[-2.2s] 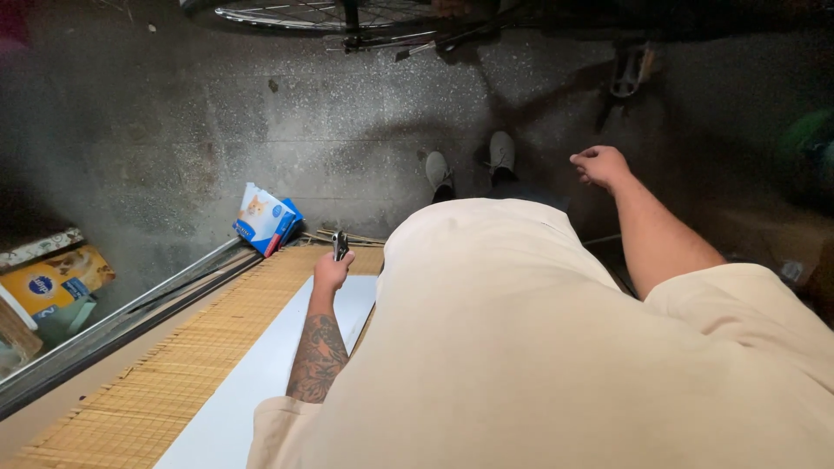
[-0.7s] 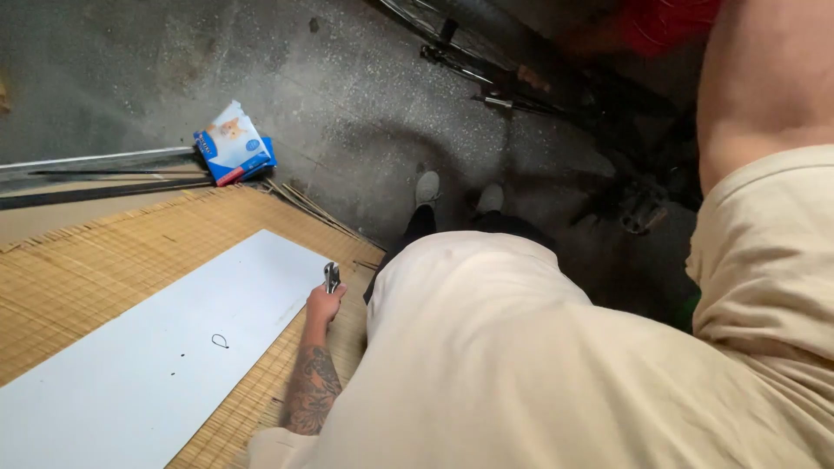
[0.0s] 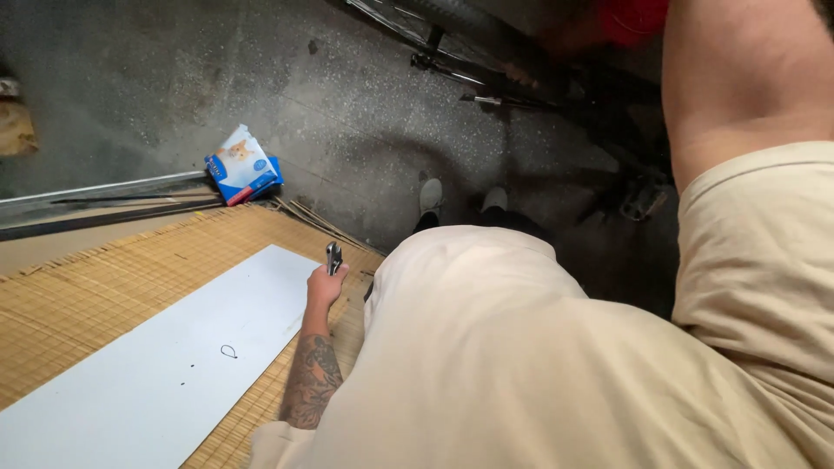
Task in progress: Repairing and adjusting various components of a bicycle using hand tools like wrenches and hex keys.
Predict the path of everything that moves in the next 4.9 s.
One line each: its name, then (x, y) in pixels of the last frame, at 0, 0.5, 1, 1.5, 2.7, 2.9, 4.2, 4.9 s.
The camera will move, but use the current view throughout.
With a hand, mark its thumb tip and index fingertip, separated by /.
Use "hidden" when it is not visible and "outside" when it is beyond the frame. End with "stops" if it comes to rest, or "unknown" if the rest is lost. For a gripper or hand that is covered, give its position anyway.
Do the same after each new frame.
metal adjustable wrench: (334, 258) (329, 288) (340, 230) (324, 263) (330, 252) stops
left hand: (347, 269)/(339, 279) (342, 296)/(332, 307) (350, 241)/(341, 250) (338, 275)/(326, 285) (342, 264)/(332, 272) stops

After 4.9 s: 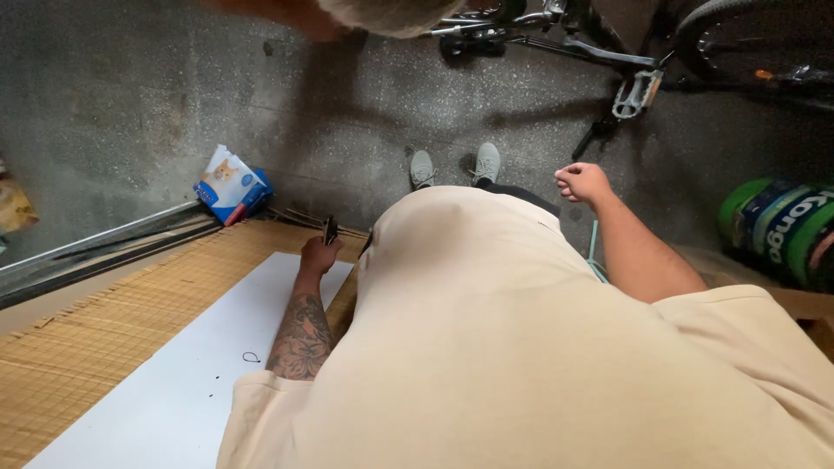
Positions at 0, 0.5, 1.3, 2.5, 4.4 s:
metal adjustable wrench: (330, 232) (331, 228) (331, 227) (336, 226) (386, 225)
left hand: (341, 239)/(335, 246) (342, 237)/(335, 244) (345, 236)/(337, 249) (348, 235)/(342, 245) (402, 236)/(384, 248)

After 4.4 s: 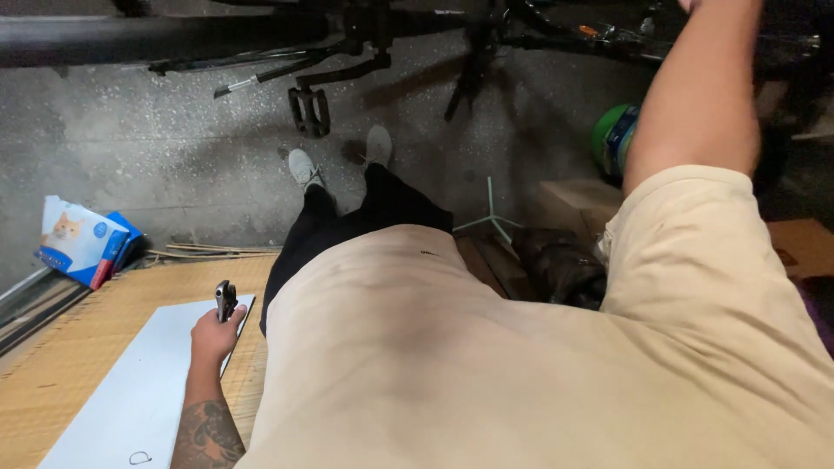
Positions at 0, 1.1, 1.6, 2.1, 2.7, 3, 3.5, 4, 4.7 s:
metal adjustable wrench: (225, 301) (233, 298) (235, 293) (229, 289) (213, 279) (207, 282) (201, 302) (168, 288) (157, 275)
left hand: (245, 310)/(233, 324) (252, 308)/(243, 325) (254, 301)/(244, 318) (249, 295)/(240, 312) (227, 285)/(225, 297) (218, 287)/(213, 293) (216, 307)/(215, 315) (184, 295)/(181, 301) (165, 281)/(172, 290)

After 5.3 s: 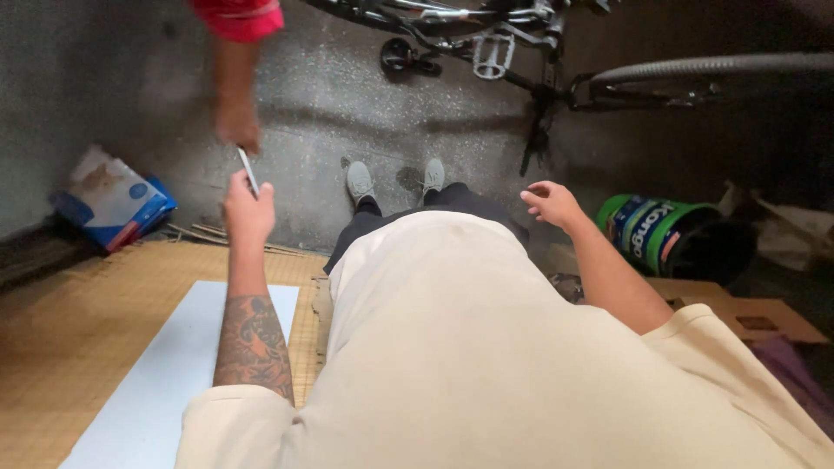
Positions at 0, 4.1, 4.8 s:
black mountain bicycle: (547, 52) outside outside
left hand: (265, 187)/(253, 180) outside outside

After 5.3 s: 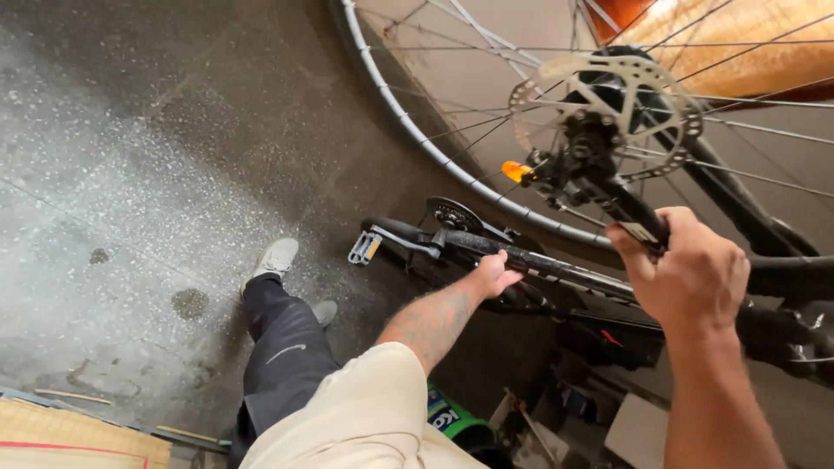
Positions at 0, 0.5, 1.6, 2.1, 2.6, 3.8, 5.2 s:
black mountain bicycle: (560, 271) (602, 268) (584, 263) (522, 233) (481, 209) (474, 196) (408, 190)
left hand: (504, 248)/(515, 256) (520, 317)/(514, 318) (505, 182)/(534, 154) (454, 164)/(452, 156) (418, 160)/(414, 160) (354, 153)/(360, 131) (250, 94)/(246, 118)
right hand: (612, 234)/(659, 233) (600, 217)/(652, 224) (431, 229)/(440, 226) (411, 198)/(409, 205) (378, 185)/(381, 187) (542, 274)/(544, 283) (441, 343)/(418, 378)

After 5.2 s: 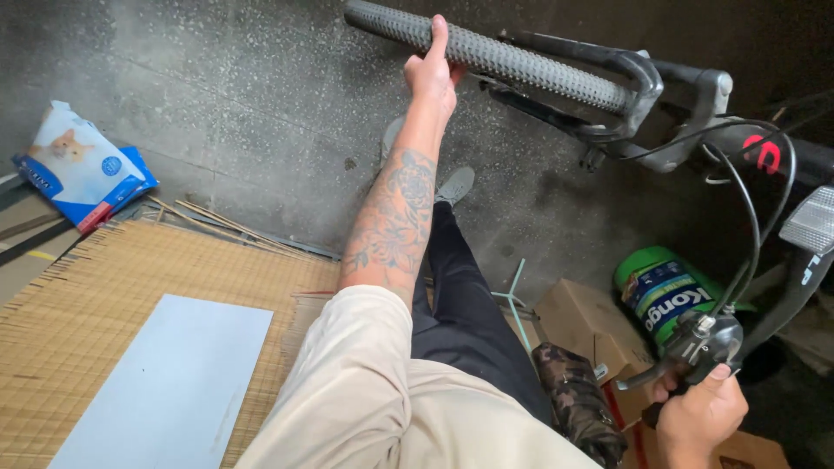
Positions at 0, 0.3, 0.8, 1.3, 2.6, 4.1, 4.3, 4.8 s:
black mountain bicycle: (691, 130) (677, 127) (689, 150) outside outside outside outside outside
left hand: (437, 20)/(436, 47) (436, 17)/(429, 39) (445, 17)/(437, 45) (172, 213)/(185, 216) (335, 350)/(322, 333) (404, 339)/(390, 312) (425, 349)/(411, 313) (417, 413)/(410, 364)
right hand: (725, 359)/(680, 382) (719, 361)/(670, 383) (712, 365)/(666, 383) (704, 356)/(659, 373) (727, 349)/(686, 378) (681, 352)/(631, 363) (669, 355)/(621, 366) (646, 370)/(608, 378)

